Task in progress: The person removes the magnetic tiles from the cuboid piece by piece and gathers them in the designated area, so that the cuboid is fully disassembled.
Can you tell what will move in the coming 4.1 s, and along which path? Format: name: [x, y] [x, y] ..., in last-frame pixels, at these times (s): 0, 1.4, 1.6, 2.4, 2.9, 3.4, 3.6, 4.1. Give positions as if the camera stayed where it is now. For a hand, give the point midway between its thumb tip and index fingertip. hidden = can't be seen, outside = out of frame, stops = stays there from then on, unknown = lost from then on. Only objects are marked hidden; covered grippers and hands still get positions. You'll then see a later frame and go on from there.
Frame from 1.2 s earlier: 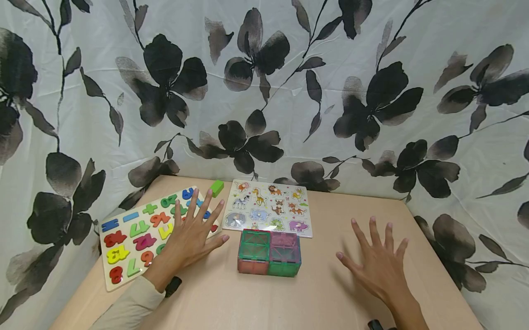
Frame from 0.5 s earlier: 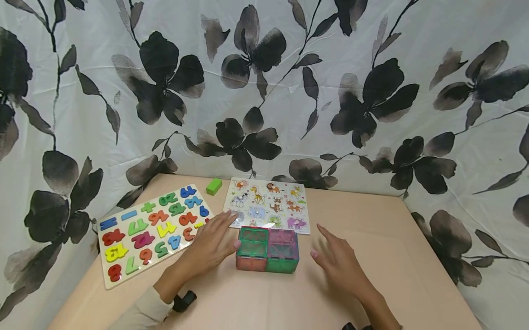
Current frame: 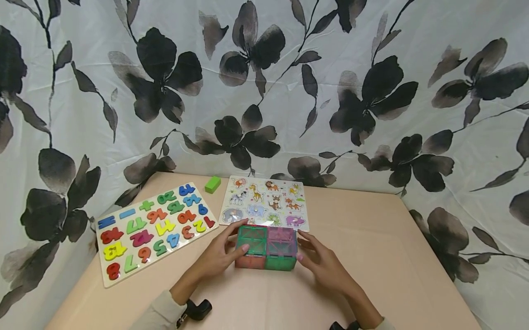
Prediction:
blue square magnetic tile: hidden hidden hidden [302, 250] [307, 245] [317, 214] [317, 206] [316, 198]
right hand: [296, 244] [293, 243] [292, 243] [306, 250] [316, 242] [327, 213] [327, 205] [324, 196]

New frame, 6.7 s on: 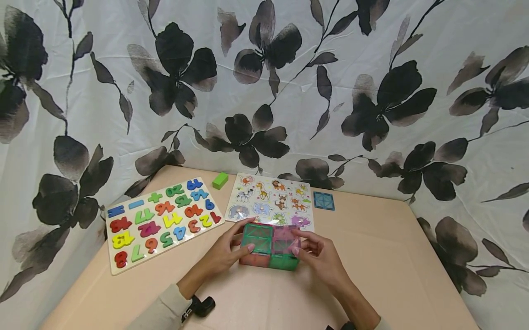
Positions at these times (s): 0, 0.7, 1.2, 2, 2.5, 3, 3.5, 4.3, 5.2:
pink square magnetic tile: [286, 241] [286, 240] [299, 228] [341, 203] [354, 198] [355, 205] [355, 206] stops
right hand: [291, 241] [290, 241] [306, 232] [350, 205] [363, 200] [364, 206] [365, 208] [336, 218] [282, 269]

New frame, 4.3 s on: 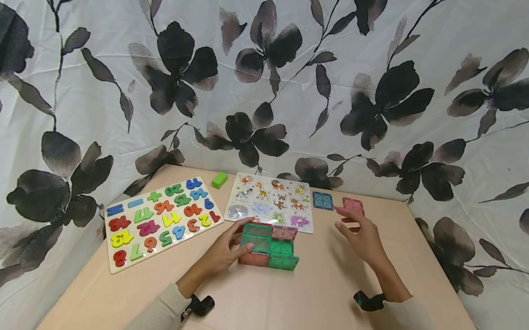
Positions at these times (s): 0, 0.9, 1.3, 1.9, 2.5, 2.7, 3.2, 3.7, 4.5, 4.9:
green square magnetic tile: [283, 262] [283, 263] [282, 264] [290, 259] [318, 243] [327, 239] [356, 226] [379, 218] [386, 213] [385, 213]
right hand: [336, 217] [281, 267] [281, 266] [296, 259] [325, 242] [335, 237] [365, 226] [387, 218] [397, 212] [399, 212]

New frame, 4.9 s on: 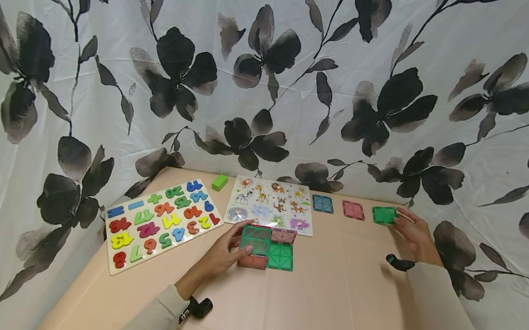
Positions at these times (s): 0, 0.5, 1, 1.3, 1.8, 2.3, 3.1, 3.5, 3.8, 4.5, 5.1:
pink square magnetic tile: [283, 237] [283, 237] [283, 237] [283, 237] [283, 237] [283, 236] [296, 228] [316, 225] [326, 228] stops
right hand: [398, 214] [389, 208] [350, 216] [321, 224] [288, 238] [274, 238] [300, 229] [322, 224] [333, 225] [331, 229] [321, 232]

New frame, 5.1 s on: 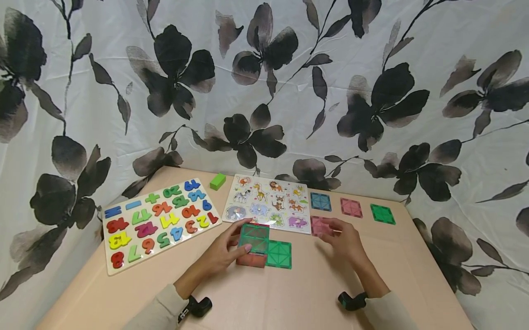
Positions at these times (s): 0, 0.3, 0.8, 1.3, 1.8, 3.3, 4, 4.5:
green square magnetic tile: [279, 254] [279, 254] [279, 254] [280, 254] [280, 254] [293, 245] [329, 231] [347, 229]
right hand: [320, 229] [297, 241] [280, 255] [277, 257] [279, 252] [295, 243] [334, 227] [353, 224]

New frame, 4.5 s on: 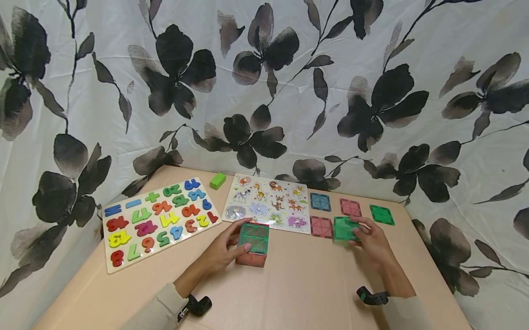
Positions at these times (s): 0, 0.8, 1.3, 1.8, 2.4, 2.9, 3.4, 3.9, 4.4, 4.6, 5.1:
green square magnetic tile: [254, 238] [254, 238] [254, 238] [254, 238] [254, 238] [254, 237] [254, 235] [265, 220] [296, 213] [310, 212] [339, 211]
right hand: [353, 224] [362, 225] [341, 221] [299, 232] [260, 245] [258, 240] [258, 236] [271, 226] [302, 221] [316, 219] [346, 218]

